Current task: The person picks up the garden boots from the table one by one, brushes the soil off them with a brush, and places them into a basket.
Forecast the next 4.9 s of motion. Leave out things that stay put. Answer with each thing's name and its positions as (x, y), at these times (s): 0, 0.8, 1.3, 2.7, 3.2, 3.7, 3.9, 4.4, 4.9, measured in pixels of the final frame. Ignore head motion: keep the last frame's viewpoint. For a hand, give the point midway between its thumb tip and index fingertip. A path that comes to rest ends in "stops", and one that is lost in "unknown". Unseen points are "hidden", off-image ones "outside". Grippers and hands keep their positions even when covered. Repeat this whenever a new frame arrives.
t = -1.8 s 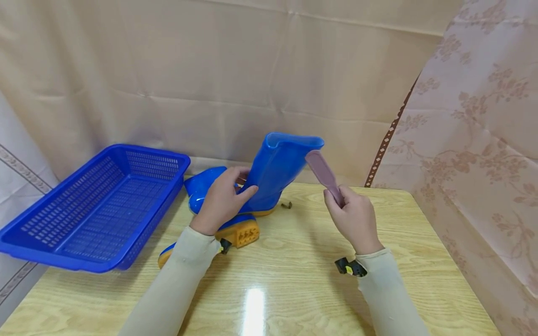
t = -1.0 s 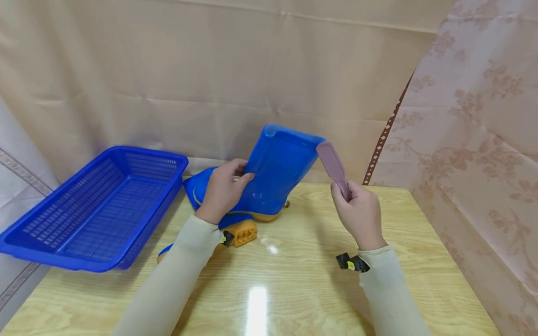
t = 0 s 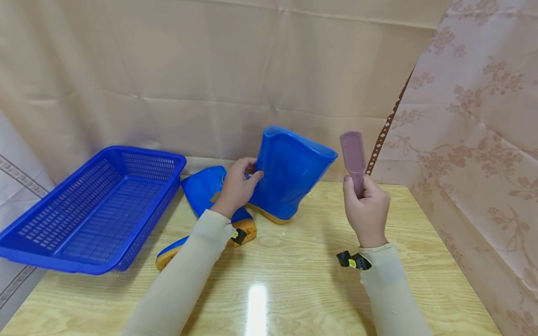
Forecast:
mauve plastic brush: (355, 161) (355, 161) (349, 163) (338, 165) (324, 172) (316, 176) (312, 176) (316, 175) (312, 182)
left hand: (263, 167) (267, 162) (268, 169) (270, 163) (265, 177) (277, 196) (275, 189) (271, 162) (261, 174)
right hand: (351, 186) (352, 186) (349, 189) (343, 191) (335, 197) (327, 200) (326, 200) (327, 199) (320, 201)

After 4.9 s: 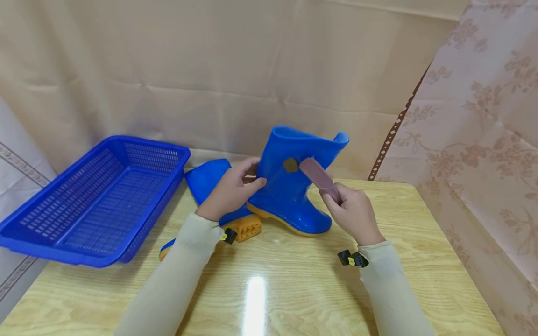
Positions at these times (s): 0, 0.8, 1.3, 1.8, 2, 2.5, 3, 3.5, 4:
blue rubber boot with yellow sole: (288, 183) (282, 178) (273, 172) (269, 170) (267, 170) (268, 170) stops
mauve plastic brush: (320, 179) (318, 180) (313, 177) (305, 168) (307, 170) (308, 167) (306, 167) (305, 163) (299, 165)
left hand: (267, 170) (259, 173) (255, 170) (250, 166) stops
right hand: (327, 199) (328, 200) (324, 198) (314, 180) (316, 185) (317, 181) (315, 179) (316, 174) (312, 177)

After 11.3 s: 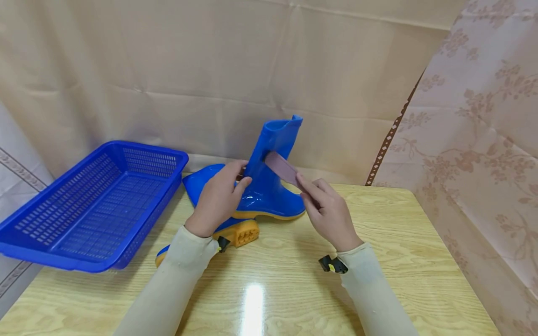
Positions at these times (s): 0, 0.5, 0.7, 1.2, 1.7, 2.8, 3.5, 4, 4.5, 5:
mauve plastic brush: (288, 174) (287, 174) (288, 175) (288, 178) (287, 175) (285, 185) (282, 185) (291, 183) (282, 183) (291, 189)
right hand: (300, 185) (297, 186) (298, 186) (298, 188) (298, 187) (294, 192) (293, 191) (302, 192) (295, 192) (301, 198)

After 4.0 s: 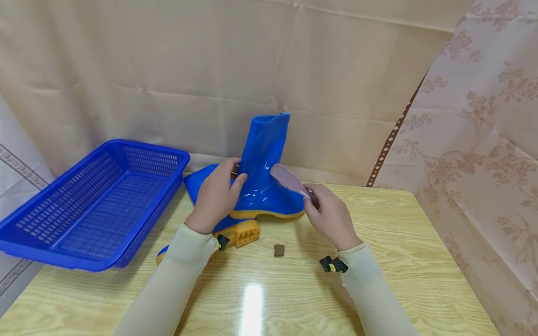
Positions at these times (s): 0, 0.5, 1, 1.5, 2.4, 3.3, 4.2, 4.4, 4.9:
mauve plastic brush: (293, 184) (283, 183) (292, 189) (289, 182) (303, 181) (305, 174) stops
left hand: (245, 168) (252, 171) (247, 170) (252, 171) (249, 170) (253, 171) (252, 172) (253, 176) (252, 178)
right hand: (303, 192) (297, 193) (302, 198) (301, 192) (313, 193) (315, 192) stops

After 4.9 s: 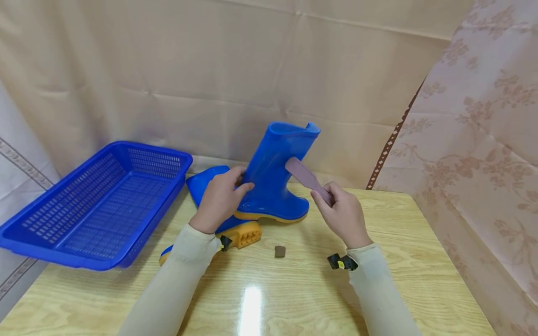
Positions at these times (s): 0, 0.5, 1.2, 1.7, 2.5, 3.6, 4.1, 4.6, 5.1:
blue rubber boot with yellow sole: (272, 177) (273, 178) (272, 176) (257, 158) (157, 125) (60, 142) (66, 148) (78, 167) (90, 184)
mauve plastic brush: (307, 178) (314, 176) (315, 175) (320, 175) (320, 175) (316, 175) stops
left hand: (254, 180) (255, 179) (255, 175) (237, 161) (136, 138) (43, 156) (50, 163) (54, 180) (9, 147)
right hand: (318, 196) (323, 193) (325, 193) (328, 192) (328, 192) (324, 192) stops

